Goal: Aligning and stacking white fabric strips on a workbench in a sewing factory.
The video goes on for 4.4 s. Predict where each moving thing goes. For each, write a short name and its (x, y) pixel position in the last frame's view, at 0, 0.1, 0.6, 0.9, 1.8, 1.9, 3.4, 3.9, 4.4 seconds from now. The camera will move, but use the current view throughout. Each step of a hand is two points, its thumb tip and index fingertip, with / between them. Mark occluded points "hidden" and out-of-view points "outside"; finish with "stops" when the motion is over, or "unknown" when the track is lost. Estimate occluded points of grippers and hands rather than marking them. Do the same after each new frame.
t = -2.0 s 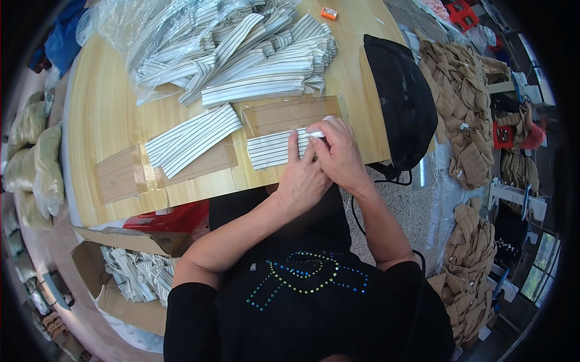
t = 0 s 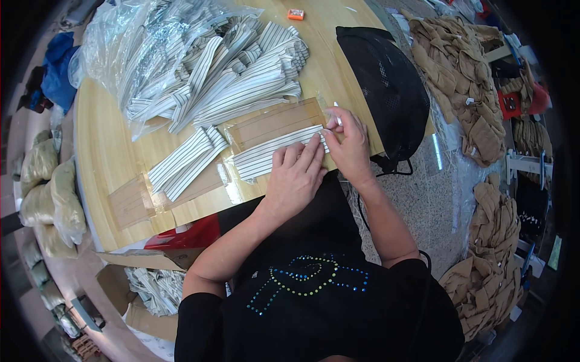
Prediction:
white marking pen: (338, 116) (337, 116) (353, 125) (334, 130) (330, 131) (329, 130) (295, 88) (323, 131) (332, 120)
white striped fabric strip: (279, 151) (278, 152) (282, 152) (281, 153) (281, 153) (280, 153) (226, 139) (166, 155) (178, 157)
white striped fabric strip: hidden hidden hidden hidden hidden hidden (247, 105) (277, 146) (273, 153)
left hand: (321, 173)/(320, 146) (321, 174)/(320, 146) (330, 183)/(322, 148) unknown
right hand: (325, 132)/(328, 111) (325, 132)/(328, 111) (336, 128)/(338, 115) (330, 132)/(327, 125) (326, 134)/(325, 127) (325, 133)/(325, 127) (301, 109)/(289, 97) (332, 146)/(320, 136) (324, 131)/(323, 111)

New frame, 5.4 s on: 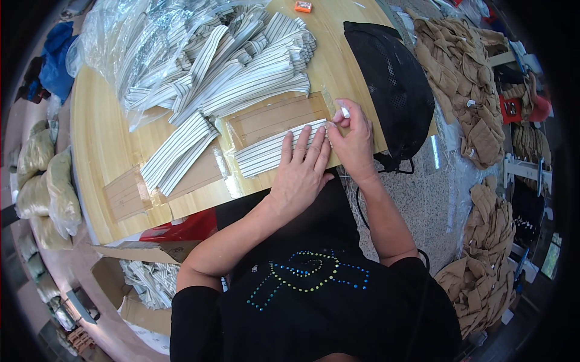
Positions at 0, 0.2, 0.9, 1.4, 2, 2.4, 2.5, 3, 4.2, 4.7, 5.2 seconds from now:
white marking pen: (344, 111) (347, 119) (324, 125) (309, 128) (279, 138) (301, 99) (330, 76) (316, 104) (349, 84) (337, 112) (339, 114)
white striped fabric strip: (281, 148) (286, 147) (285, 147) (287, 146) (286, 146) (285, 146) (282, 145) (182, 148) stops
white striped fabric strip: hidden hidden hidden hidden hidden hidden hidden (265, 112) (284, 107) (282, 146) (279, 153)
white striped fabric strip: hidden hidden hidden hidden hidden hidden hidden hidden hidden (269, 83) (277, 96)
left hand: (328, 177)/(326, 140) (330, 179)/(330, 142) (331, 178)/(332, 142) (333, 176)/(332, 147) (330, 168)/(333, 141) (324, 165)/(326, 145) (316, 160)/(319, 148) (232, 150)/(235, 135) (300, 118)/(299, 105) (268, 100)/(274, 85) (320, 171)/(321, 145)
right hand: (333, 122)/(338, 103) (340, 122)/(341, 112) (320, 128)/(321, 123) (305, 134)/(307, 128) (278, 144)/(277, 137) (299, 106)/(295, 97) (319, 83)/(314, 69) (322, 122)/(312, 108) (335, 104)/(336, 88) (330, 130)/(328, 112) (326, 129)/(329, 111)

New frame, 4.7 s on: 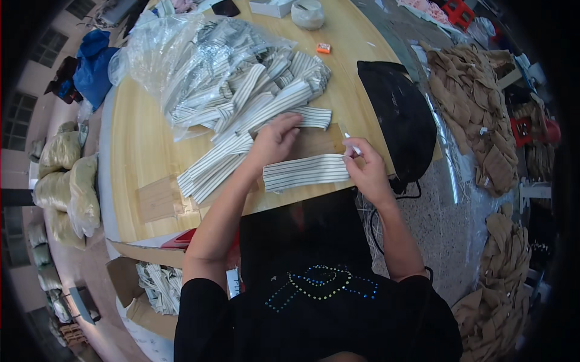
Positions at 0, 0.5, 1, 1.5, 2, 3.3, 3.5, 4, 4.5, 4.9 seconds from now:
white marking pen: (353, 144) (355, 146) (356, 145) (355, 146) (352, 155) (305, 164) (339, 122) (368, 122) (356, 148) (357, 148)
white striped fabric strip: (305, 171) (304, 177) (304, 172) (304, 172) (306, 174) (309, 173) (305, 173) (214, 163) stops
white striped fabric strip: (297, 118) (304, 129) (304, 129) (304, 129) (304, 129) (304, 129) (304, 129) (310, 138) (304, 165) (305, 171)
left hand: (296, 132)/(301, 120) (337, 196)/(339, 173) (338, 192)/(341, 169) (337, 193)/(336, 168) (343, 203)/(345, 171) (345, 190)/(350, 170) (341, 186)/(344, 172) (248, 166)/(252, 154) (335, 188)/(339, 166) (340, 196)/(341, 169)
right hand: (347, 159)/(345, 144) (344, 160)/(346, 143) (344, 157)/(349, 140) (343, 157)/(347, 139) (349, 157)/(348, 151) (302, 167)/(303, 162) (328, 135)/(327, 128) (350, 128)/(352, 118) (345, 157)/(350, 144) (346, 156)/(350, 141)

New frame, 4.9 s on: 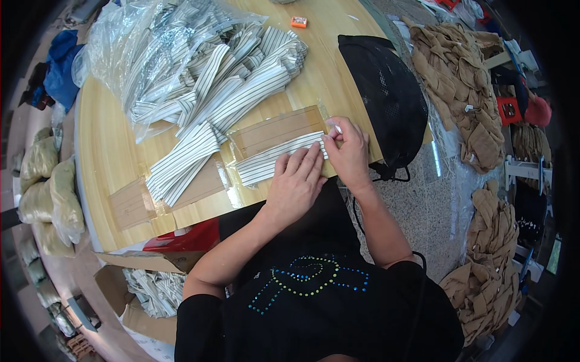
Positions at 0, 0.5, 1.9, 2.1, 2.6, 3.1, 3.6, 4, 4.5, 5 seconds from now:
white marking pen: (337, 128) (335, 134) (273, 149) (307, 84) (303, 83) (299, 82) (317, 78) (319, 110) (328, 110) (327, 98)
white striped fabric strip: (280, 158) (281, 160) (282, 158) (279, 164) (183, 158) (178, 159) stops
white striped fabric strip: hidden hidden hidden hidden hidden (245, 105) (243, 118) (272, 155) (281, 143) (278, 135)
left hand: (321, 182)/(320, 153) (325, 183)/(322, 154) (324, 175)/(328, 148) (316, 169)/(316, 161) (214, 153)/(219, 146) (212, 152)/(218, 144) (204, 157)/(209, 148) (187, 158)/(186, 144) (202, 147)/(200, 138) (201, 135)/(199, 128)
right hand: (325, 138)/(328, 121) (330, 138)/(330, 130) (274, 150)/(274, 145) (292, 98)/(286, 85) (293, 78)/(275, 69) (296, 95)/(285, 81) (305, 96)/(297, 76) (315, 119)/(314, 108) (323, 117)/(321, 106) (321, 106)/(319, 96)

